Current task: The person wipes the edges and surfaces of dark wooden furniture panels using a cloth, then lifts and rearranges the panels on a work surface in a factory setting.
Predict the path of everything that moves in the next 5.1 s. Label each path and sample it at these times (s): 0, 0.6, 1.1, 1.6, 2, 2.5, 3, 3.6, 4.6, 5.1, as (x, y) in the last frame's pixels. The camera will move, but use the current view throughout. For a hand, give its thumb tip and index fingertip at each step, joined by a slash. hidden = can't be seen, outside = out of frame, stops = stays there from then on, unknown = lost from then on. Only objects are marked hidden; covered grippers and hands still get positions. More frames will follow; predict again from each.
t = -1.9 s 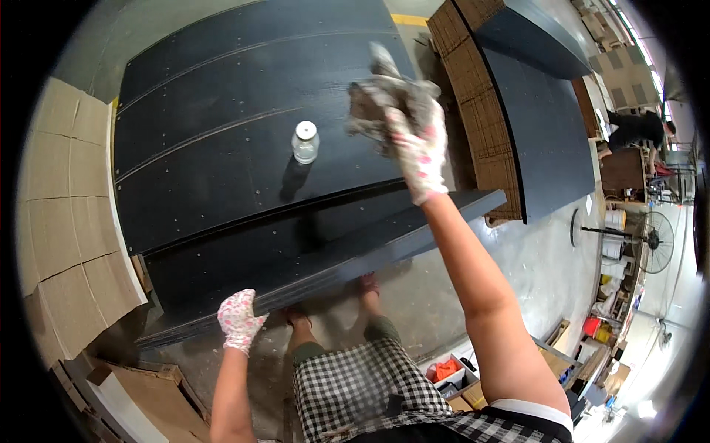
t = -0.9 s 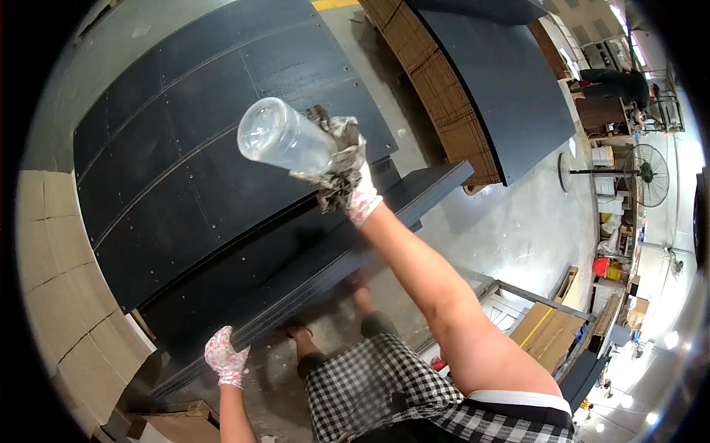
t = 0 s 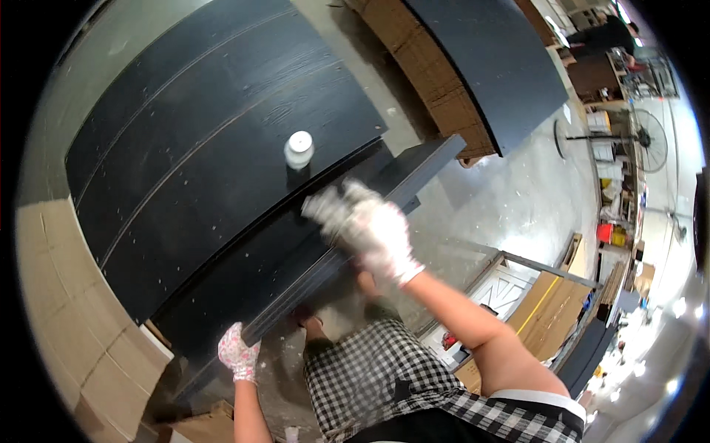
dirty gray cloth: (338, 210) (472, 137) (298, 268) (247, 319) (253, 329) (275, 306) (240, 350) (195, 391) (165, 407) (179, 377)
bundle of long dark wooden panels: (316, 266) (324, 246) (313, 264) (291, 290) (279, 304) (273, 310) (274, 305) (269, 315) (268, 286) (275, 288)
left hand: (255, 340)/(237, 325) (243, 351)/(226, 332) (245, 350)/(228, 329) (246, 335)/(242, 331) (263, 333)/(249, 324) (295, 310)/(263, 296) (216, 345)/(214, 342) (182, 396)/(174, 393) (160, 414)/(155, 403) (182, 371)/(180, 370)
right hand: (352, 229)/(349, 205) (475, 147)/(476, 131) (312, 281)/(308, 243) (253, 348)/(232, 323) (279, 333)/(245, 312) (329, 277)/(305, 263) (335, 273)/(309, 259) (338, 271)/(313, 259) (352, 230)/(338, 215) (356, 234)/(337, 220)

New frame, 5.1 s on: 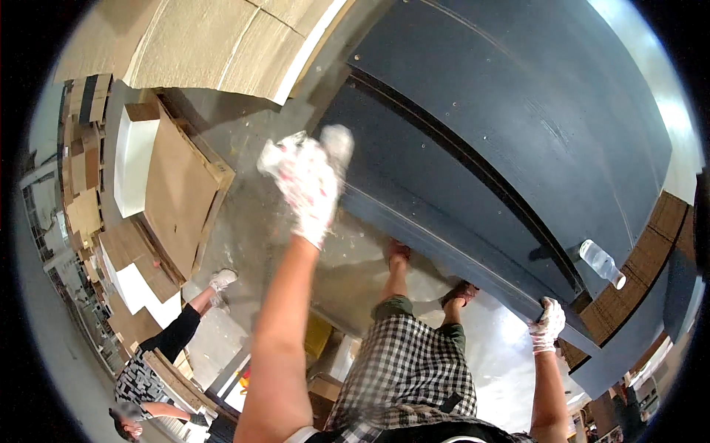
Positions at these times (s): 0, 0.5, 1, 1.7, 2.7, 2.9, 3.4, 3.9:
dirty gray cloth: (313, 155) (282, 136) (350, 201) (487, 279) (548, 321) (554, 336) (499, 327) (448, 374)
bundle of long dark wooden panels: (444, 235) (436, 237) (449, 251) (470, 262) (485, 260) (497, 265) (494, 261) (462, 309)
left hand: (329, 160)/(325, 155) (311, 163)/(312, 147) (386, 212)/(389, 197) (516, 295)/(522, 283) (584, 345)/(589, 337) (561, 348)/(562, 339) (492, 319)/(497, 313) (441, 368)/(442, 367)
right hand: (532, 314)/(544, 299) (529, 315)/(542, 299) (523, 312)/(534, 295) (562, 337)/(573, 324) (573, 335)/(580, 318) (573, 339)/(580, 326) (564, 380)/(575, 369) (536, 400)/(535, 387)

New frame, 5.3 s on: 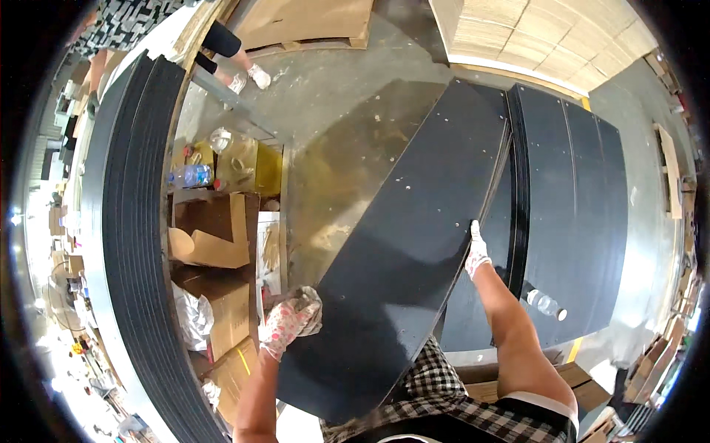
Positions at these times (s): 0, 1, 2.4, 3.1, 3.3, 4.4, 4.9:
dirty gray cloth: (305, 310) (169, 395) (97, 402) (110, 321) (112, 314) (269, 290) (343, 289)
clear plastic bottle with white cap: (545, 303) (545, 303) (545, 303) (545, 303) (545, 303) (545, 303) (547, 284)
bundle of long dark wooden panels: (405, 238) (321, 287) (143, 324) (124, 232) (124, 224) (65, 174) (65, 174)
left hand: (304, 300)/(314, 298) (212, 428)/(193, 423) (92, 406)/(80, 394) (119, 306)/(115, 290) (119, 306)/(116, 292) (275, 271)/(285, 263) (332, 264)/(336, 248)
right hand: (475, 220)/(458, 227) (436, 220)/(402, 224) (163, 294)/(195, 285) (132, 270)/(168, 216) (129, 262)/(163, 211) (530, 303)/(535, 307) (543, 292)/(547, 291)

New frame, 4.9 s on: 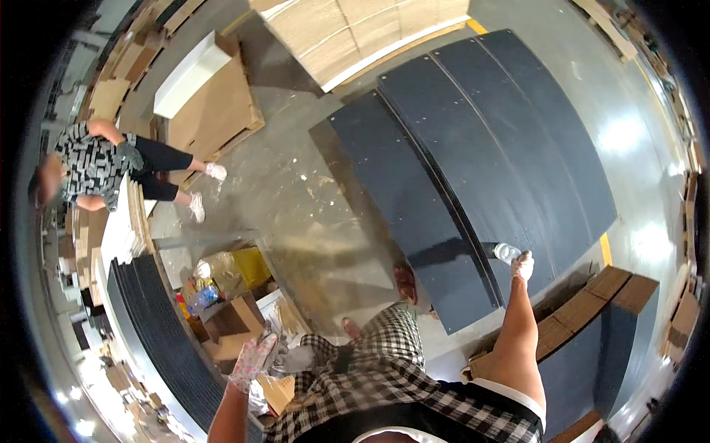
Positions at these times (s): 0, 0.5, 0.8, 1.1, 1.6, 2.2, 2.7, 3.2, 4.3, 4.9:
dirty gray cloth: (286, 357) (247, 351) (184, 379) (187, 367) (191, 380) (164, 400) (162, 405) (164, 418) outside outside
clear plastic bottle with white cap: (508, 254) (372, 254) (173, 300) (106, 315) (92, 342) (118, 361) (135, 349) stops
left hand: (272, 347)/(273, 335) (217, 347)/(228, 343) (148, 410)/(158, 393) (187, 410)/(185, 403) (186, 411)/(193, 409) (178, 417)/(175, 409) (169, 414)/(174, 410) (162, 435)/(154, 420) outside outside
right hand: (514, 257)/(519, 254) (388, 253)/(387, 246) (194, 281)/(188, 266) (72, 309)/(67, 298) (58, 349)/(53, 342) (108, 360)/(102, 354) (127, 350)/(118, 346) (157, 408)/(145, 399) outside outside/(190, 442)

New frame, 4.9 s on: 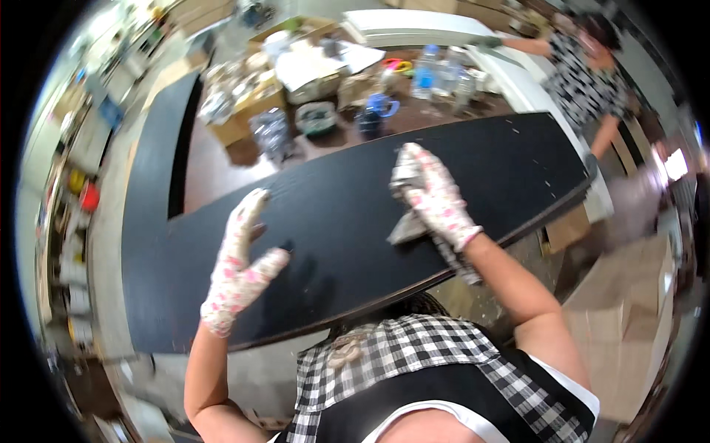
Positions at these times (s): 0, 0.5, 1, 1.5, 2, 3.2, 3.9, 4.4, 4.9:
dirty gray cloth: (419, 216) (421, 250) (414, 243) (408, 235) (431, 228) (281, 271) (272, 308) stops
small folded piece of sandpaper: hidden hidden hidden hidden (334, 97) (242, 126) (187, 332) (169, 222) (172, 222)
left hand: (288, 255)/(271, 199) (403, 233)/(418, 219) (404, 229)/(416, 214) (398, 209)/(400, 198) (404, 213)/(414, 206) (281, 291)/(263, 275) (268, 311)/(260, 290) (267, 326)/(256, 304) (263, 331)/(256, 303)
right hand: (410, 193)/(412, 150) (475, 328)/(475, 334) (446, 324)/(446, 327) (498, 321)/(495, 321) (336, 106)/(331, 102) (251, 124)/(238, 121) (193, 322)/(183, 320) (175, 219)/(171, 210) (181, 225)/(179, 213)

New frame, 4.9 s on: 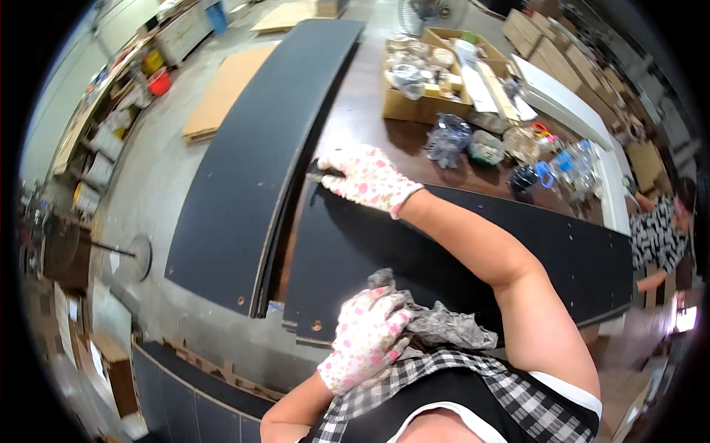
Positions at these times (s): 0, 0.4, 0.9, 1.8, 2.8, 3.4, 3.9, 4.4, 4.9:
dirty gray cloth: (427, 321) (428, 314) (426, 310) (470, 302) (557, 292) (566, 258) (613, 249) (609, 233) (454, 192)
small folded piece of sandpaper: (318, 173) (476, 186) (491, 195) (552, 213) (622, 236) (607, 215) (612, 284) stops
left hand: (398, 341)/(410, 313) (404, 334)/(405, 313) (398, 330)/(393, 314) (453, 316)/(448, 300) (547, 290)/(555, 281) (556, 263)/(567, 251) (612, 248)/(613, 240) (609, 233)/(603, 229) (460, 188)/(444, 183)
right hand: (333, 183)/(333, 167) (481, 196)/(483, 184) (496, 204)/(499, 197) (562, 220)/(562, 213) (620, 234)/(621, 236) (610, 225)/(609, 214) (612, 290)/(615, 284) (615, 291)/(617, 285) (615, 284)/(615, 278)

